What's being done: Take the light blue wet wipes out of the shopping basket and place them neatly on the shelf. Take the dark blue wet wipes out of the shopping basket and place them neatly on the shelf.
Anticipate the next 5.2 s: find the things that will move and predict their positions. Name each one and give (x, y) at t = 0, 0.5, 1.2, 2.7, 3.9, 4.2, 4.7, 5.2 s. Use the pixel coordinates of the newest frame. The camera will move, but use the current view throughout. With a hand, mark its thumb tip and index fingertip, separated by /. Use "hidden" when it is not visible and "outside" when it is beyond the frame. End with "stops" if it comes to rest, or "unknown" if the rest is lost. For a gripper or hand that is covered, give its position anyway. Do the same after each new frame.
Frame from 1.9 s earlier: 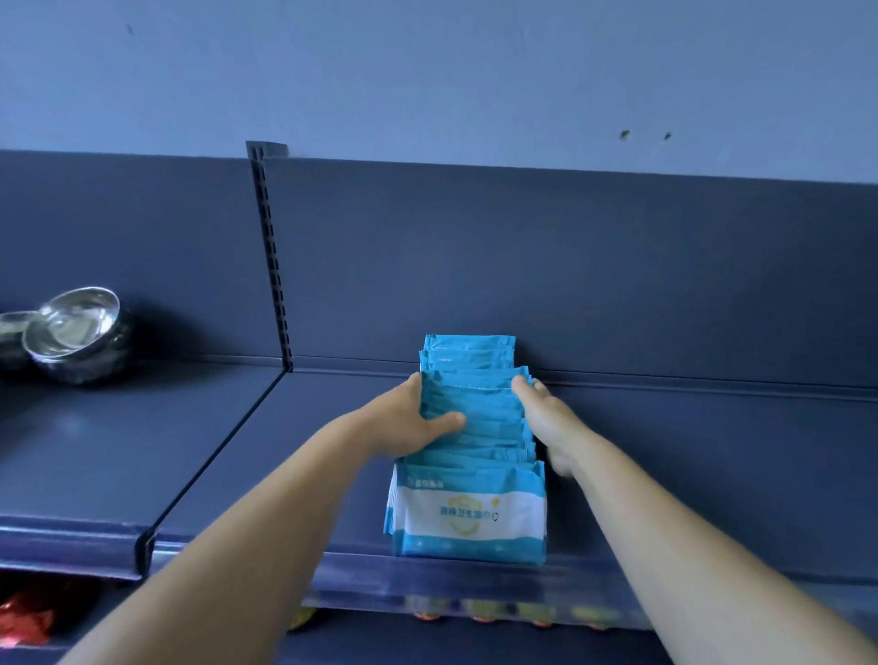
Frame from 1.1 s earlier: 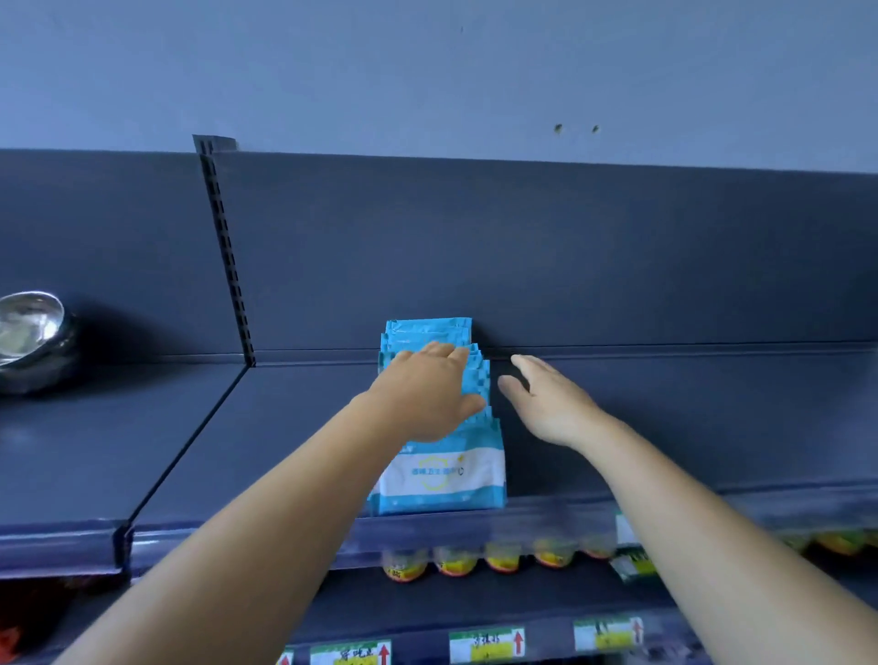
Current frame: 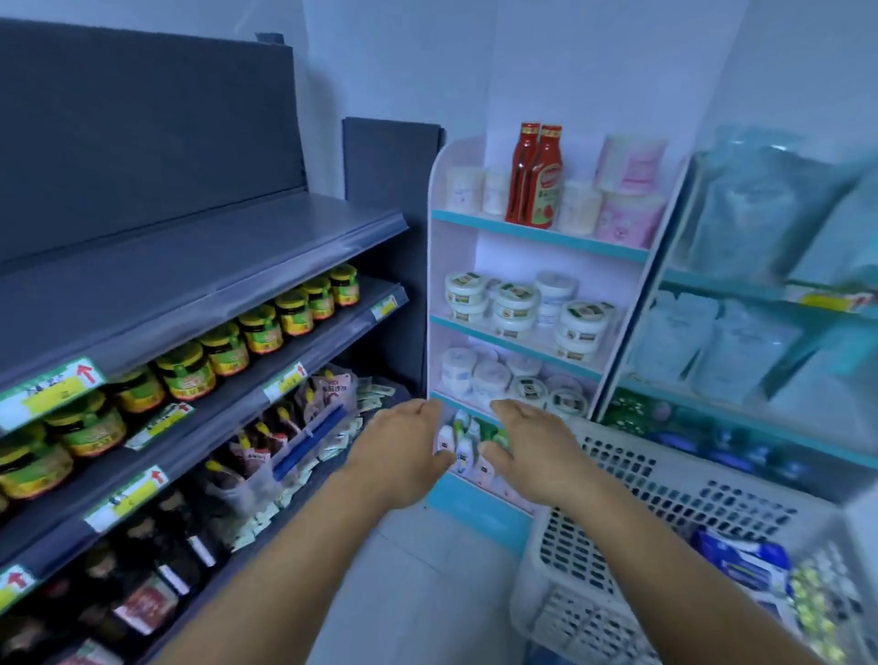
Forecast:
dark blue wet wipe packs: hidden hidden (766, 535) (718, 561) (620, 388) (560, 329) (371, 273) (39, 236)
dark blue wet wipe packs: hidden hidden (767, 569) (736, 613) (667, 421) (607, 351) (436, 285) (182, 244)
left hand: (458, 443)/(444, 395) (668, 510)/(659, 465) (716, 539)/(725, 502) (690, 557)/(694, 542) (609, 400)/(608, 390) (546, 344)/(547, 331) (354, 296)/(351, 280) (42, 271)/(39, 256)
right hand: (482, 433)/(493, 400) (677, 514)/(694, 486) (742, 564)/(771, 548) (726, 611)/(743, 586) (664, 425)/(674, 425) (604, 356)/(612, 355) (433, 289)/(447, 288) (185, 248)/(202, 247)

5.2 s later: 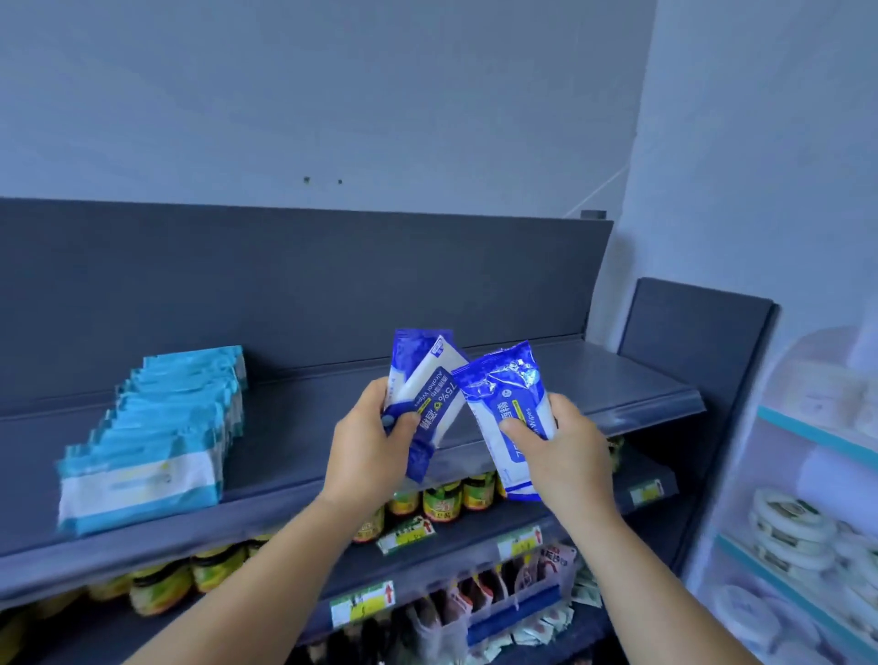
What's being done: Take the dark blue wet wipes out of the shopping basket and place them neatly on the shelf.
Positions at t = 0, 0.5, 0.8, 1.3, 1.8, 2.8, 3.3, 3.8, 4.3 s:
dark blue wet wipe packs: (425, 395) (351, 358) (356, 361) (355, 367) (350, 377) (357, 404) (360, 411) (364, 414) (355, 381)
dark blue wet wipe packs: (510, 415) (429, 361) (417, 348) (415, 353) (406, 356) (402, 375) (411, 379) (393, 417) (375, 387)
left hand: (408, 411)/(411, 399) (327, 372)/(338, 352) (330, 365)/(337, 352) (343, 361)/(345, 347) (338, 372)/(338, 357) (327, 399)/(342, 396) (347, 426)/(345, 401) (335, 388)/(351, 383) (325, 348)/(327, 375)
right hand: (509, 417)/(523, 419) (433, 363)/(447, 363) (418, 347)/(432, 345) (414, 347)/(426, 349) (403, 351)/(415, 351) (410, 369)/(404, 369) (419, 370)/(401, 368) (382, 411)/(370, 396) (368, 368)/(360, 366)

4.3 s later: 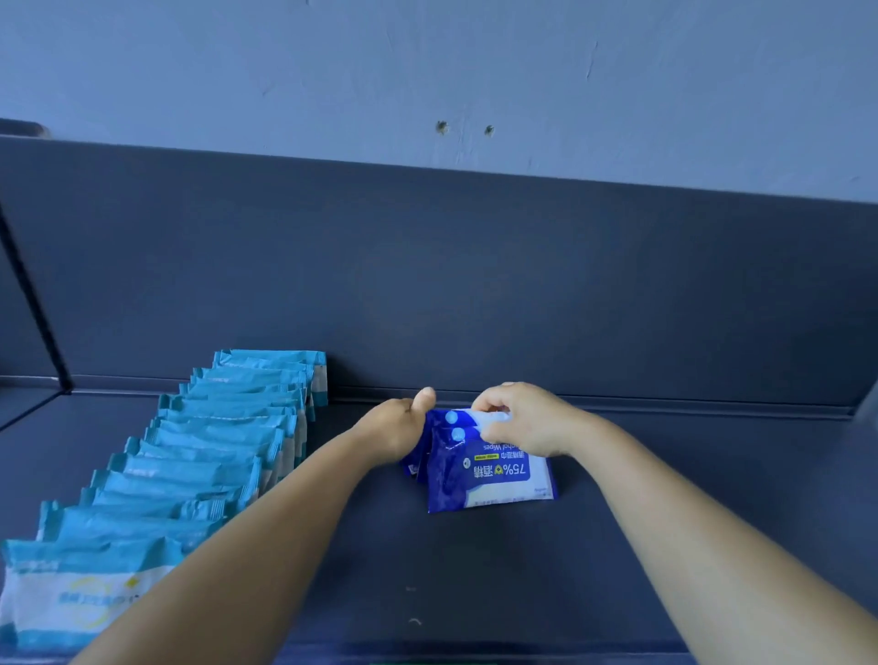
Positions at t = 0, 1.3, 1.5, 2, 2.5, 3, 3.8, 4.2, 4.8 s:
dark blue wet wipe packs: (460, 455) (479, 415) (461, 410) (458, 431) (502, 412) (503, 438) (494, 399) (493, 395) (501, 401)
dark blue wet wipe packs: (490, 462) (482, 418) (461, 412) (460, 434) (502, 419) (503, 451) (493, 406) (492, 403) (501, 409)
left hand: (427, 384)/(426, 417) (480, 428)/(475, 415) (455, 417)/(454, 413) (464, 430)/(437, 401) (495, 413)/(473, 339) (486, 446)/(467, 393) (483, 415)/(452, 372) (487, 414)/(470, 342) (502, 418)/(494, 360)
right hand: (484, 429)/(473, 423) (497, 405)/(503, 420) (492, 404)/(540, 357) (470, 433)/(496, 392) (509, 415)/(523, 382) (517, 446)/(534, 377) (506, 417)/(525, 390) (502, 418)/(532, 345) (510, 428)/(531, 356)

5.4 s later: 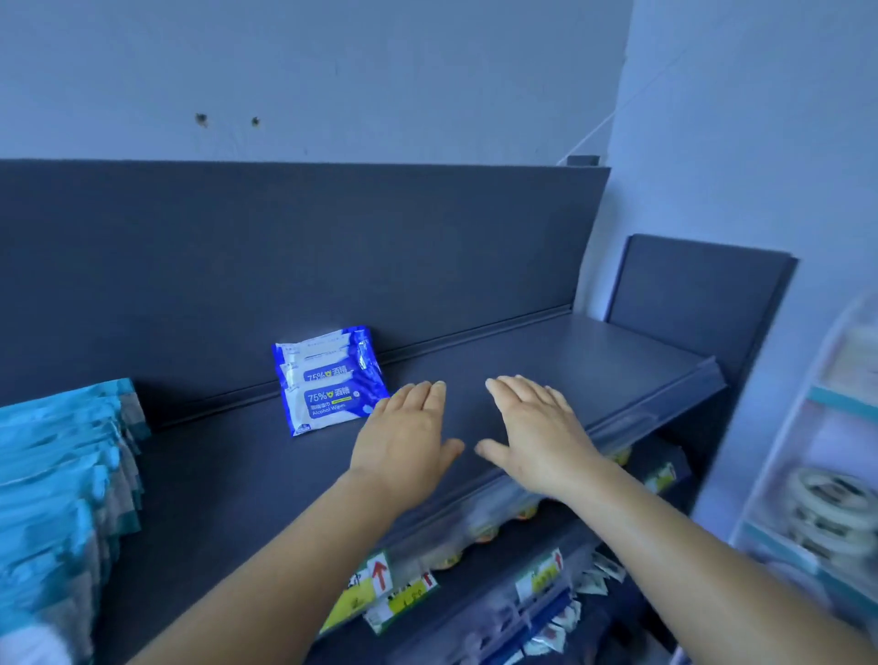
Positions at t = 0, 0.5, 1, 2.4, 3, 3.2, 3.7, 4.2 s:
left hand: (465, 428)/(441, 365) (738, 638)/(709, 525) outside outside outside outside outside outside
right hand: (470, 432)/(487, 363) (765, 654)/(798, 555) outside unknown

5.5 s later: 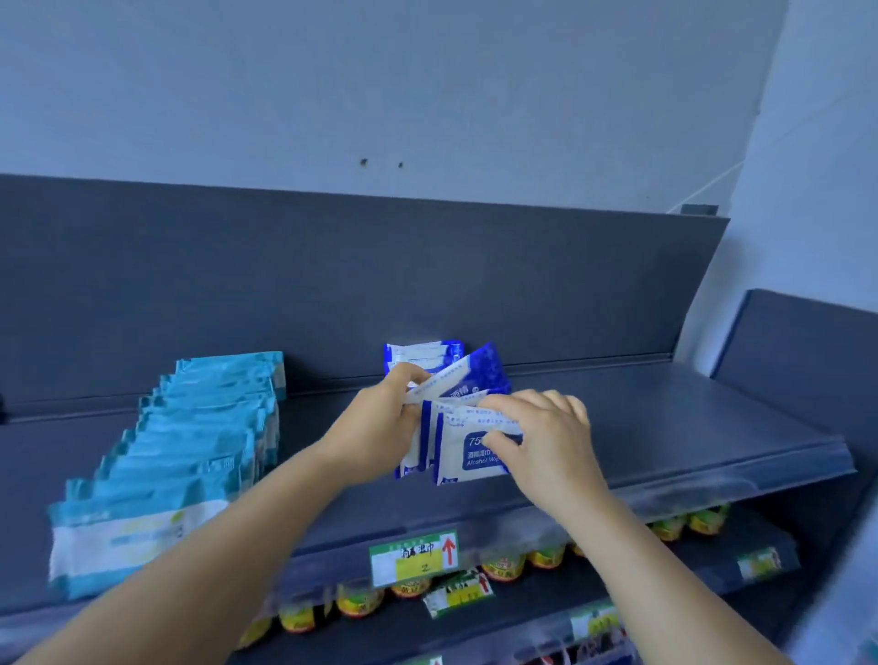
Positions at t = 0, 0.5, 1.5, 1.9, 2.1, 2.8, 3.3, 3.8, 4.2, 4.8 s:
bunch of dark blue wet wipe packs: (461, 424) (434, 425) (431, 405) (434, 404) (439, 405) stops
left hand: (409, 400)/(432, 386) (430, 426)/(418, 379) (432, 417)/(395, 355) (434, 409)/(425, 359) (434, 414)/(435, 365) (612, 575)/(607, 489) outside unknown
right hand: (486, 427)/(476, 396) (441, 404)/(441, 379) (439, 412)/(456, 381) (438, 411)/(465, 351) (442, 419)/(472, 358) (627, 583)/(672, 508) outside unknown

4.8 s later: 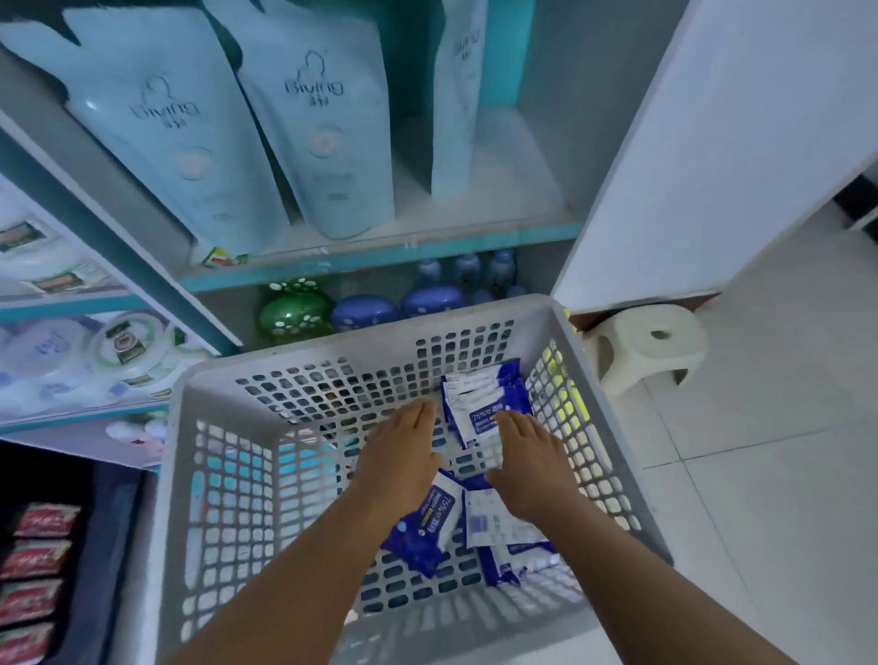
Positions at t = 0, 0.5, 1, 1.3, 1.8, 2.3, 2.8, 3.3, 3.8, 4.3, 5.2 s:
bunch of dark blue wet wipe packs: (484, 400) (484, 400) (483, 404) (485, 411) (400, 409) outside hidden hidden hidden hidden hidden
left hand: (442, 441)/(433, 385) (440, 414)/(456, 363) (443, 428)/(458, 391) (455, 407)/(462, 387) (349, 428)/(351, 398) outside unknown
right hand: (488, 462)/(500, 399) (494, 429)/(480, 372) (497, 436)/(494, 407) (500, 446)/(501, 421) (437, 439)/(434, 408) (10, 473)/outside unknown

